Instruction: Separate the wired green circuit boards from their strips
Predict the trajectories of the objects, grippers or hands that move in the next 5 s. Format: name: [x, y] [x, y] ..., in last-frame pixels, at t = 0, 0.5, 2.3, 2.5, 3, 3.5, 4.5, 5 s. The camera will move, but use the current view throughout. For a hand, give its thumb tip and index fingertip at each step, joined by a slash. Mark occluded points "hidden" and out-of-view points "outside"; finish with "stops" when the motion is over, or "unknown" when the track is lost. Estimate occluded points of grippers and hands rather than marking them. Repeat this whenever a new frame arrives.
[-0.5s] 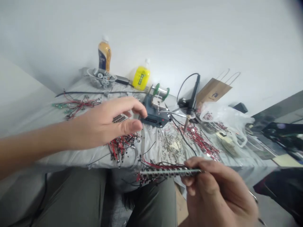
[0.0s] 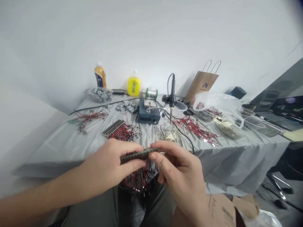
green circuit board strip with red and black wires: [138, 156] [61, 148] [96, 138] [71, 222] outside outside outside outside
green circuit board strip with red and black wires: [139, 153] [68, 149] [108, 138] [90, 209] outside outside outside outside
left hand: [146, 164]/[145, 163] [73, 147]/[74, 138] unknown
right hand: [150, 152]/[150, 149] [137, 151]/[136, 151] [125, 165]/[115, 155] outside outside outside outside outside

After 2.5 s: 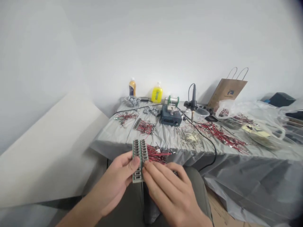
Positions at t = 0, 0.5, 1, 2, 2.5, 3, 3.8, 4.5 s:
green circuit board strip with red and black wires: [136, 161] outside outside outside outside outside outside outside
green circuit board strip with red and black wires: [144, 158] outside outside outside outside outside outside outside
left hand: [141, 154]/[151, 153] outside outside outside outside outside outside outside
right hand: [153, 185]/[141, 173] outside/[162, 219] outside outside outside outside outside outside

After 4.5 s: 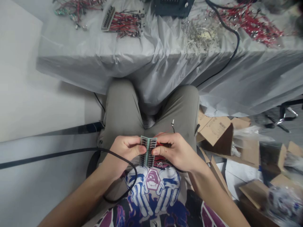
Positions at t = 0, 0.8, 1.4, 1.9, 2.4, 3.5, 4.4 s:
green circuit board strip with red and black wires: [145, 151] [145, 135] [145, 142] [146, 154] [148, 158] [146, 146] [138, 146]
green circuit board strip with red and black wires: [152, 152] [151, 140] [153, 147] [160, 166] [160, 163] [154, 150] [155, 138]
left hand: [150, 146]/[151, 147] [143, 141]/[145, 132] [142, 147]/[145, 138] unknown
right hand: [148, 147]/[156, 158] [148, 144]/[148, 154] [148, 151]/[150, 159] [162, 158]/[145, 158] [157, 161]/[148, 161] [151, 149]/[152, 151] [156, 145]/[153, 132]

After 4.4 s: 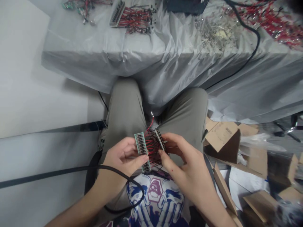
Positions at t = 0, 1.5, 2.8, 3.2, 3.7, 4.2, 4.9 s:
green circuit board strip with red and black wires: [142, 151] [145, 152] [145, 146] [145, 145] [141, 148] [135, 147] [136, 150]
green circuit board strip with red and black wires: [161, 143] [172, 133] [199, 141] [208, 137] [190, 137] [204, 142] [181, 140]
left hand: [151, 155]/[146, 147] [148, 158]/[147, 153] [148, 150]/[147, 142] [146, 147]/[147, 142] [144, 149]/[144, 144] [139, 146]/[134, 141] [137, 150]/[135, 144]
right hand: [162, 151]/[160, 137] [175, 147]/[182, 128] [186, 152]/[197, 133] [188, 150]/[203, 133] [184, 149]/[198, 133] [188, 155]/[214, 136] [175, 155]/[183, 136]

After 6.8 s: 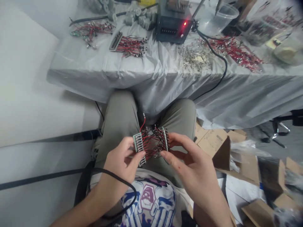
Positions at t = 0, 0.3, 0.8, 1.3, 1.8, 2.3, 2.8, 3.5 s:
green circuit board strip with red and black wires: [140, 149] [139, 148] [136, 150] [131, 146] [135, 151] [136, 158] [136, 152] [134, 160]
green circuit board strip with red and black wires: [165, 140] [167, 140] [162, 139] [179, 143] [179, 145] [187, 144] [189, 148] [169, 139]
left hand: [143, 150]/[141, 146] [142, 151]/[141, 147] [139, 149]/[138, 145] [133, 146]/[133, 142] [138, 153]/[138, 148] [141, 158]/[139, 151] [141, 156]/[139, 147] [134, 167]/[136, 158]
right hand: [162, 151]/[164, 137] [162, 149]/[164, 135] [162, 149]/[164, 136] [173, 151]/[177, 133] [173, 153]/[178, 135] [182, 148]/[186, 132] [179, 154]/[186, 136] [167, 147]/[168, 135]

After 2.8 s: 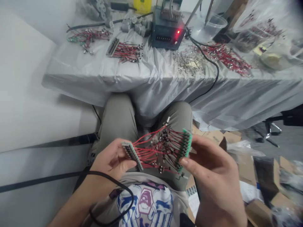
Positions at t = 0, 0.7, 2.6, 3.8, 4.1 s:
green circuit board strip with red and black wires: [133, 156] [132, 164] hidden [120, 151] [120, 152]
green circuit board strip with red and black wires: [185, 150] [166, 142] [179, 151] [194, 142] [192, 141]
left hand: [139, 160]/[136, 151] [132, 171]/[133, 162] unknown
right hand: [175, 156]/[182, 138] [164, 150]/[164, 138] [177, 163]/[184, 141] [194, 141]/[192, 132] [191, 141]/[188, 129]

